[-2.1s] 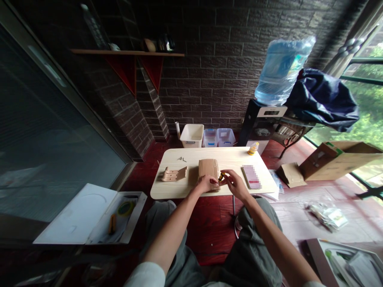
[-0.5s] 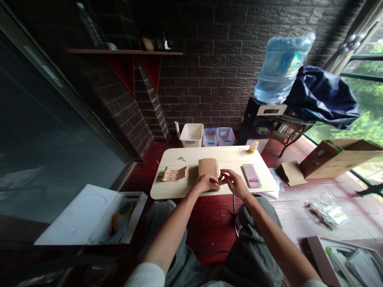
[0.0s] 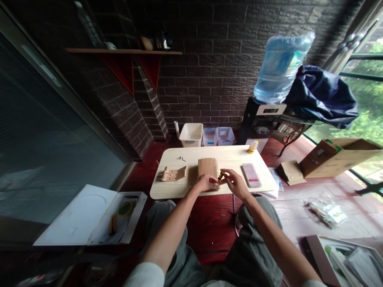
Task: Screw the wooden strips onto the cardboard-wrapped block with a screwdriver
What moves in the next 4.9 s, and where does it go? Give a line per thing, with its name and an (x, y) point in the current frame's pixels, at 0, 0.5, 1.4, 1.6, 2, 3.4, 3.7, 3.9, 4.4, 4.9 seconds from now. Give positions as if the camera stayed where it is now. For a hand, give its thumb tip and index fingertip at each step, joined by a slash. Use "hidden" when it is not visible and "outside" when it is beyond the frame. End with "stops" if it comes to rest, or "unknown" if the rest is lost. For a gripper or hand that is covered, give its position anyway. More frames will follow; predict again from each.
yellow and black screwdriver: (221, 175) (222, 175) (222, 174) (222, 175) (222, 175) (221, 175) (221, 174) (221, 173) (221, 169) (221, 167)
left hand: (218, 185)/(218, 183) (218, 187)/(218, 183) (218, 186)/(218, 183) (218, 186)/(218, 184) (218, 186)/(218, 184) (218, 186)/(218, 183) (217, 185)/(216, 179) (214, 183)/(211, 174) (209, 184)/(209, 175) (210, 182)/(210, 174)
right hand: (225, 176)/(221, 172) (225, 177)/(222, 172) (224, 176)/(221, 171) (223, 177)/(221, 172) (224, 177)/(220, 171) (224, 178)/(220, 172) (223, 178)/(220, 172) (222, 178)/(219, 170) (222, 176)/(220, 166) (223, 172)/(221, 164)

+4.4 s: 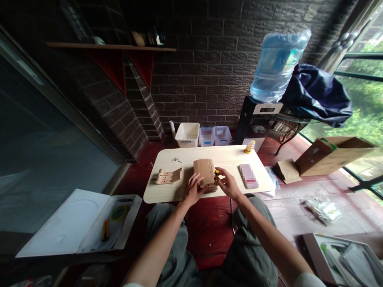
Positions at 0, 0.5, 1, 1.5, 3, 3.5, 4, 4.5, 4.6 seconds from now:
left hand: (205, 187)/(205, 178) (207, 185)/(206, 177) (205, 183)/(206, 176) (206, 183)/(206, 177) (216, 183)/(215, 182) unknown

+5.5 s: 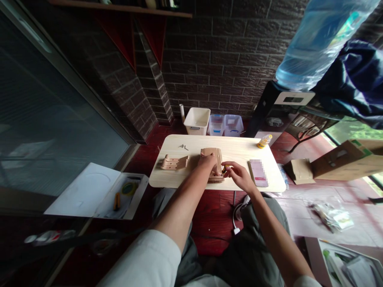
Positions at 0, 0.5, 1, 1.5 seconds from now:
yellow and black screwdriver: (225, 168) (227, 158) (228, 154) (230, 155)
left hand: (221, 175)/(212, 153) (221, 168)/(212, 147) stops
right hand: (228, 169)/(223, 165) (230, 158)/(223, 156) (232, 155)/(226, 154) (234, 156)/(227, 154)

